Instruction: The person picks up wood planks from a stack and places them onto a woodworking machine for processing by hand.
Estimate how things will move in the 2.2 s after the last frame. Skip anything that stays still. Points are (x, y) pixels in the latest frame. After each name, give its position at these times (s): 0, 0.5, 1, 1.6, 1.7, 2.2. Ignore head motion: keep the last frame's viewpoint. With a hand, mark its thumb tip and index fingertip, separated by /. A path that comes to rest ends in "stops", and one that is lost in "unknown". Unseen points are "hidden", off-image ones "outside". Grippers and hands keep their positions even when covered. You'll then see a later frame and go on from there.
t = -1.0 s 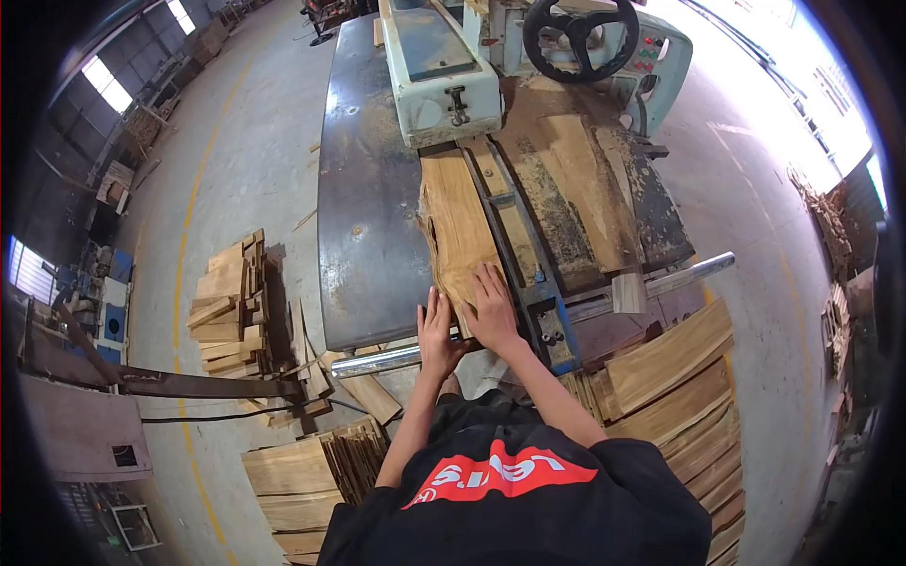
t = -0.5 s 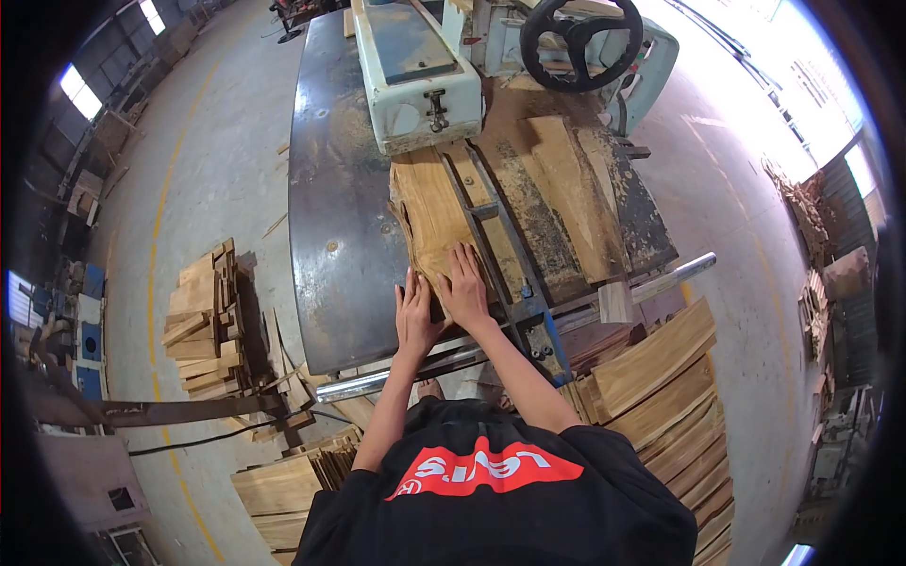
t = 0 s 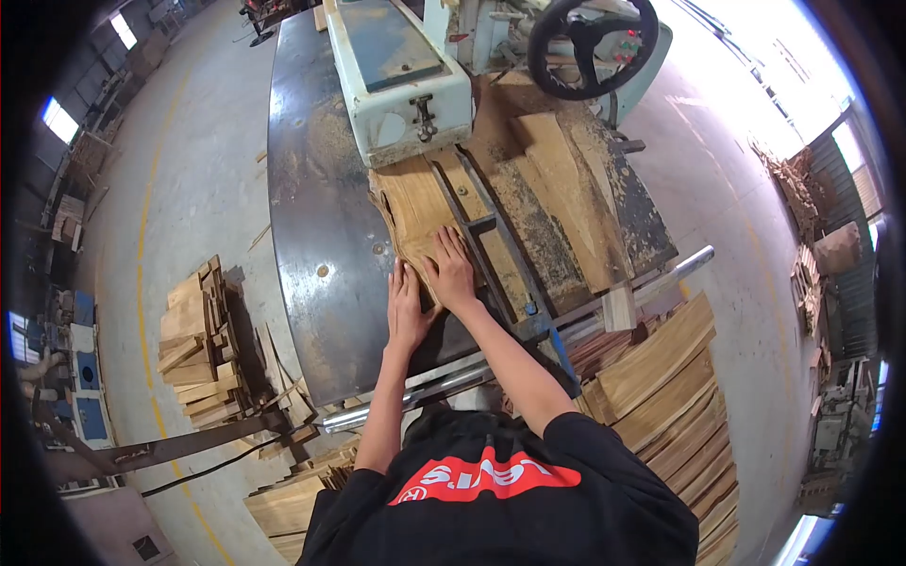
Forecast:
rough-edged wood plank: (418, 212) (414, 206) (407, 189) (401, 166) hidden hidden
left hand: (438, 302)/(409, 262) (425, 257)/(388, 221) (412, 221)/(375, 189) (399, 190)/(350, 172) (393, 187)/(348, 175) (382, 346)/(352, 337)
right hand: (424, 257)/(437, 230) (428, 296)/(431, 270) (441, 306)/(442, 300) (442, 305)/(443, 301) (441, 306)/(442, 302) (441, 314)/(441, 308)

